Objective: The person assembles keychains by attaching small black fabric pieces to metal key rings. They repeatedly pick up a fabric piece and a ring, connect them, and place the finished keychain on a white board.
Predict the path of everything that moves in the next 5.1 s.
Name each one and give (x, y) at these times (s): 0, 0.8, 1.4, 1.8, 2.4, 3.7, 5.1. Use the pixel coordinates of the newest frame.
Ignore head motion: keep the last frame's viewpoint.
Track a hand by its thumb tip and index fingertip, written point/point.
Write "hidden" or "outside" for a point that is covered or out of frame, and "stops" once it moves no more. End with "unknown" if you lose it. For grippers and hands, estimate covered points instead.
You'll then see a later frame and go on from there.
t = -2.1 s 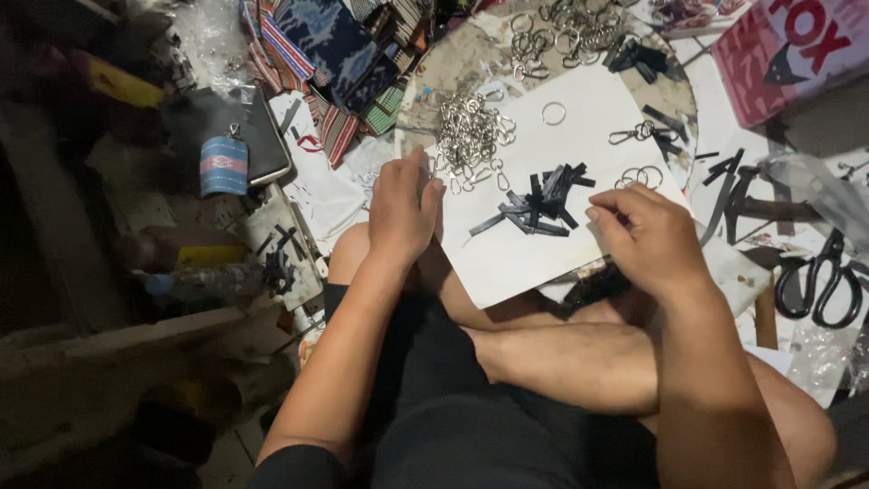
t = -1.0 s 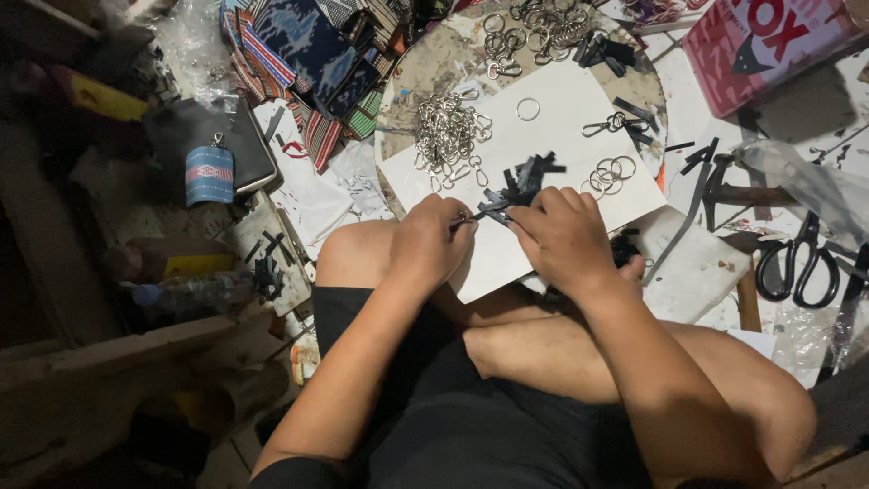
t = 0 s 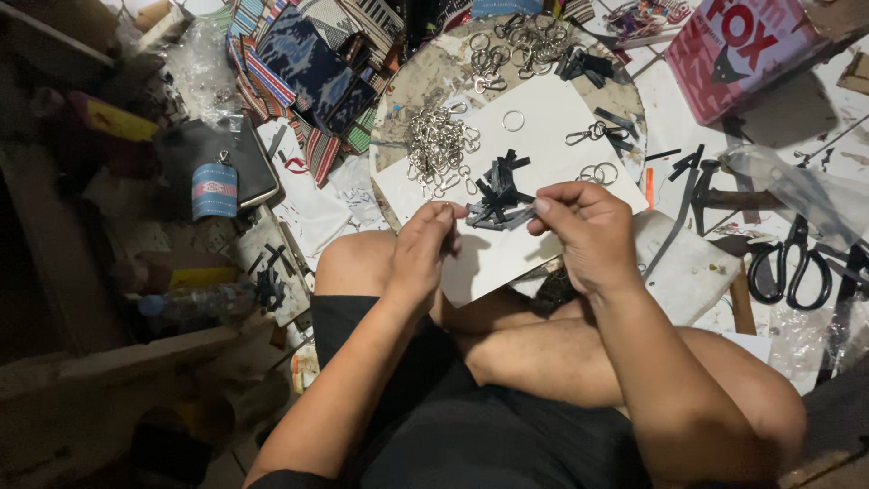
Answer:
silver swivel clasp: (454, 217) (486, 214) (486, 232) (483, 236) (470, 226) (488, 239) (488, 241)
black fabric strip: (521, 216) (513, 219) (504, 230) (510, 236) (500, 229) (520, 247) (521, 241)
left hand: (446, 213)/(464, 213) (480, 214)/(481, 203) (490, 229)/(489, 224) (505, 241)/(494, 222) (490, 232)/(471, 215) (505, 243)/(498, 225) (508, 244)/(502, 224)
right hand: (539, 202)/(542, 190) (524, 227)/(529, 211) (514, 234)/(520, 217) (513, 240)/(515, 223) (518, 244)/(520, 244) (530, 254)/(536, 254) (531, 245)/(535, 240)

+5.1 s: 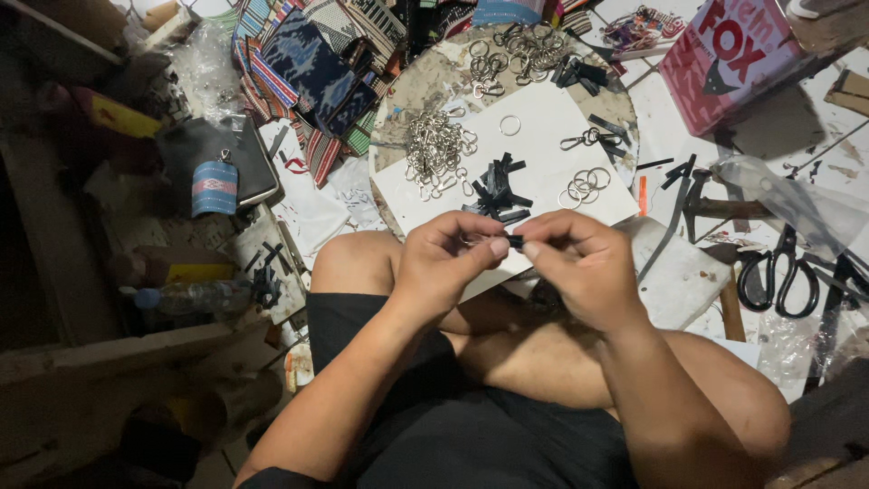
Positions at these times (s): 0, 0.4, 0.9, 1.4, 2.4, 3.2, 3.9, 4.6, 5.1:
silver swivel clasp: (482, 240) (477, 251) (402, 253) (356, 295) (364, 241) (429, 242) (511, 222) (484, 239) (487, 248)
black fabric strip: (515, 240) (513, 254) (434, 246) (383, 290) (382, 235) (449, 234) (540, 218) (523, 229) (526, 241)
metal key ring: (509, 125) (509, 125) (509, 125) (509, 125) (514, 129) (510, 195) (555, 230) (508, 241) (514, 253)
left hand: (501, 244)/(496, 224) (501, 258)/(494, 238) (420, 252)/(417, 236) (375, 295)/(373, 277) (373, 239)/(369, 231) (441, 243)/(431, 235) (531, 220)/(513, 216) (513, 236)/(488, 224) (512, 246)/(487, 231)
right hand: (524, 244)/(528, 240) (524, 247)/(528, 230) (519, 337)/(534, 322) (446, 361)/(490, 335) (513, 139)/(519, 134) (519, 192)/(526, 185) (548, 233)/(560, 235) (544, 242)/(552, 215) (537, 249)/(541, 236)

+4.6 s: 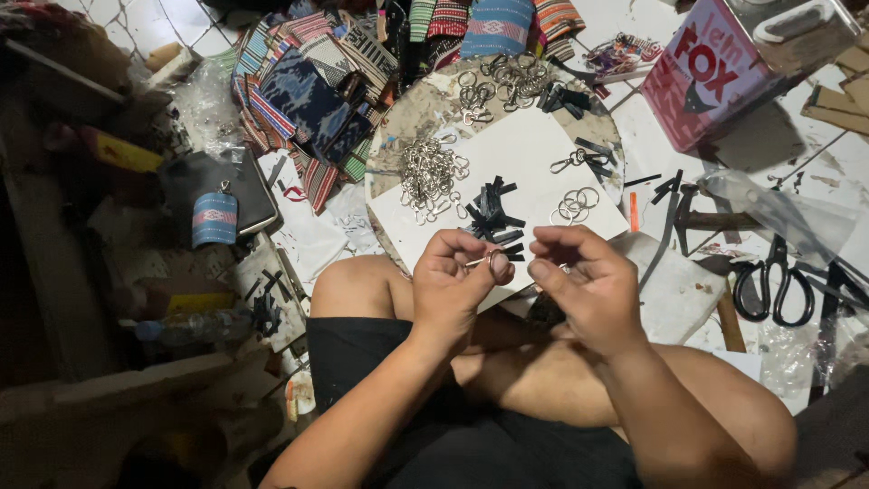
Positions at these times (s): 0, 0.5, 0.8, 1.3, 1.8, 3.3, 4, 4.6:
silver swivel clasp: (475, 262) (479, 272) (478, 272) (483, 268) (504, 233) (500, 232) stops
black fabric strip: (513, 251) (516, 263) (517, 263) (521, 269) (519, 254) (513, 258) stops
metal key ring: (498, 264) (506, 275) (507, 275) (509, 277) (517, 251) (513, 248) (507, 248) (507, 244)
left hand: (504, 258)/(479, 248) (503, 268)/(478, 255) (505, 271)/(479, 257) (508, 274)/(490, 248) (514, 269)/(486, 215) (500, 236)/(495, 226) (489, 229)/(493, 224) (480, 226)/(487, 221)
right hand: (533, 263)/(539, 237) (527, 271)/(531, 258) (528, 271)/(530, 262) (523, 279)/(529, 269) (518, 261)/(519, 259) (510, 265)/(511, 269) (508, 260)/(508, 271) (515, 258)/(515, 259)

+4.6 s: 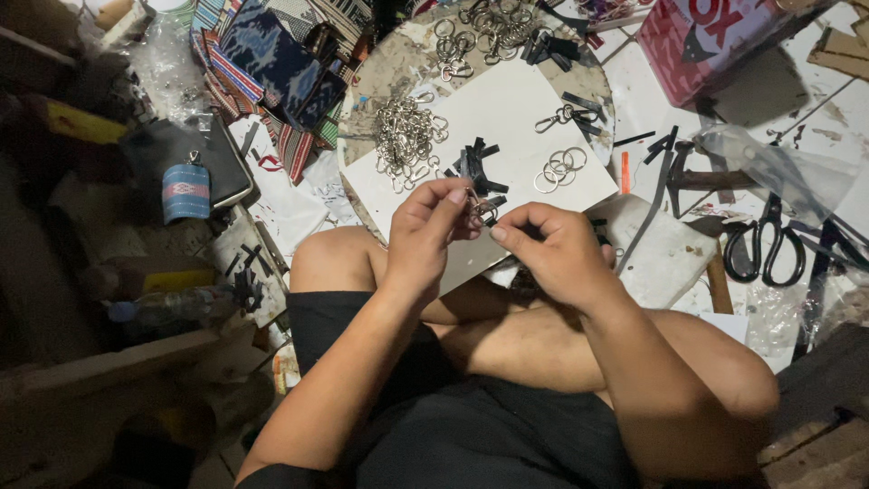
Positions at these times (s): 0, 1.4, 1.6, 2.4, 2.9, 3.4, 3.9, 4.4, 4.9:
black fabric strip: hidden hidden hidden hidden hidden (516, 173) (515, 182) (542, 152) (534, 161)
left hand: (459, 193)/(467, 187) (413, 201)/(408, 188) (463, 210)/(453, 180) (468, 220)/(470, 181) (477, 213)/(482, 198) (481, 213)/(475, 204) (489, 202)/(493, 192) (458, 189)/(452, 172) (401, 190)/(394, 170)
right hand: (497, 226)/(497, 227) (573, 182)/(573, 178) (548, 185)/(549, 179) (469, 212)/(476, 195) (485, 198)/(486, 205) (537, 165)/(530, 170) (540, 170)/(531, 162) (566, 155)/(567, 145) (550, 164)/(555, 152)

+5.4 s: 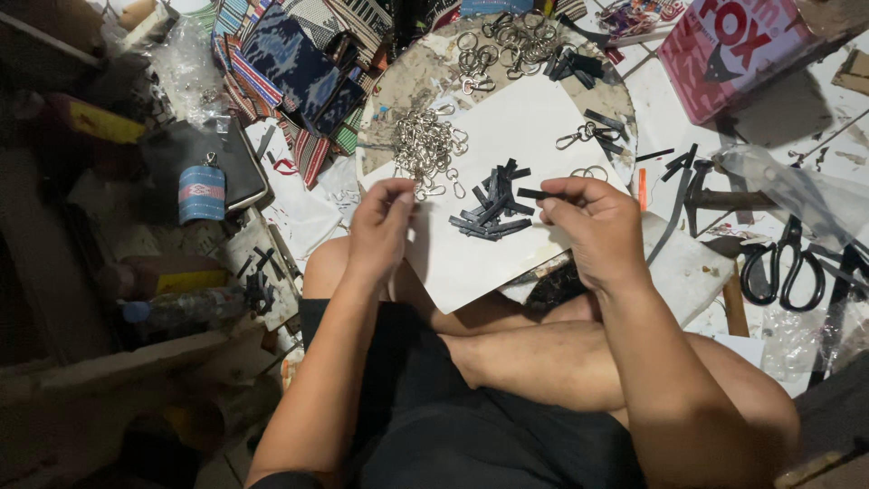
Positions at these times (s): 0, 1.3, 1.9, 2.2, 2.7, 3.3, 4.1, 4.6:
black fabric strip: (535, 194) (503, 222) (507, 228) (514, 224) (502, 232) (503, 242) (509, 225) (509, 229)
silver swivel clasp: (413, 194) (493, 228) (492, 232) (477, 232) (469, 238) (481, 241) (497, 213) (497, 220)
left hand: (406, 196)/(412, 185) (490, 217)/(503, 211) (500, 232)/(505, 224) (500, 234)/(493, 225) (495, 242)/(486, 228) (494, 237)/(491, 228) (490, 208)/(496, 205) (493, 219)/(492, 212)
right hand: (547, 204)/(548, 184) (517, 230)/(521, 212) (510, 235)/(511, 219) (522, 230)/(517, 205) (503, 250)/(512, 244) (513, 245)/(509, 245) (516, 231)/(519, 231) (513, 238)/(520, 237)

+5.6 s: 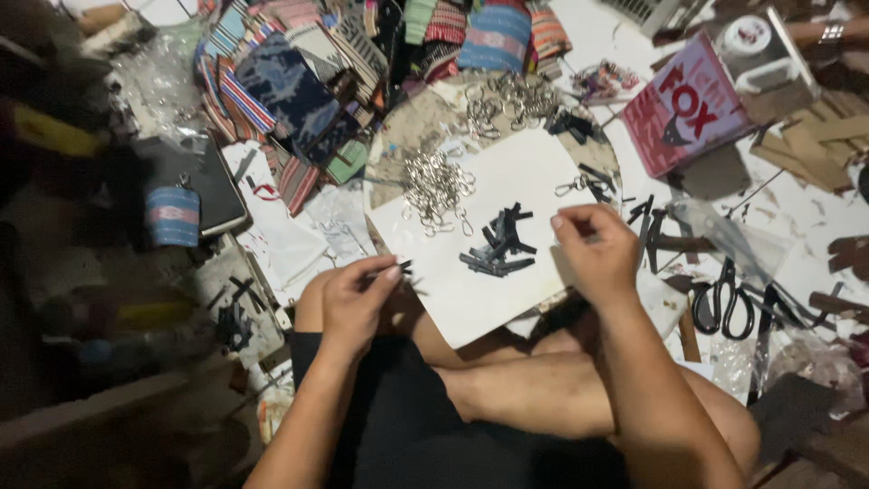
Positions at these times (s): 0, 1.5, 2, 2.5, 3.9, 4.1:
black fabric strip: (405, 266) (416, 260) (535, 265) (542, 263) (553, 278) (552, 280)
silver swivel clasp: (390, 276) (404, 274) (508, 269) (519, 274) (521, 284) (519, 285)
metal key ring: hidden (573, 223) (575, 265) (564, 269) (542, 293) (541, 293)
left hand: (398, 271)/(390, 257) (413, 274)/(404, 258) (519, 265)/(505, 248) (533, 270)/(519, 255) (541, 285)/(513, 271) (538, 287)/(511, 272)
right hand: (558, 221)/(563, 217) (580, 230)/(585, 211) (586, 259)/(588, 249) (576, 270)/(586, 258) (562, 290)/(563, 272) (562, 289)/(565, 275)

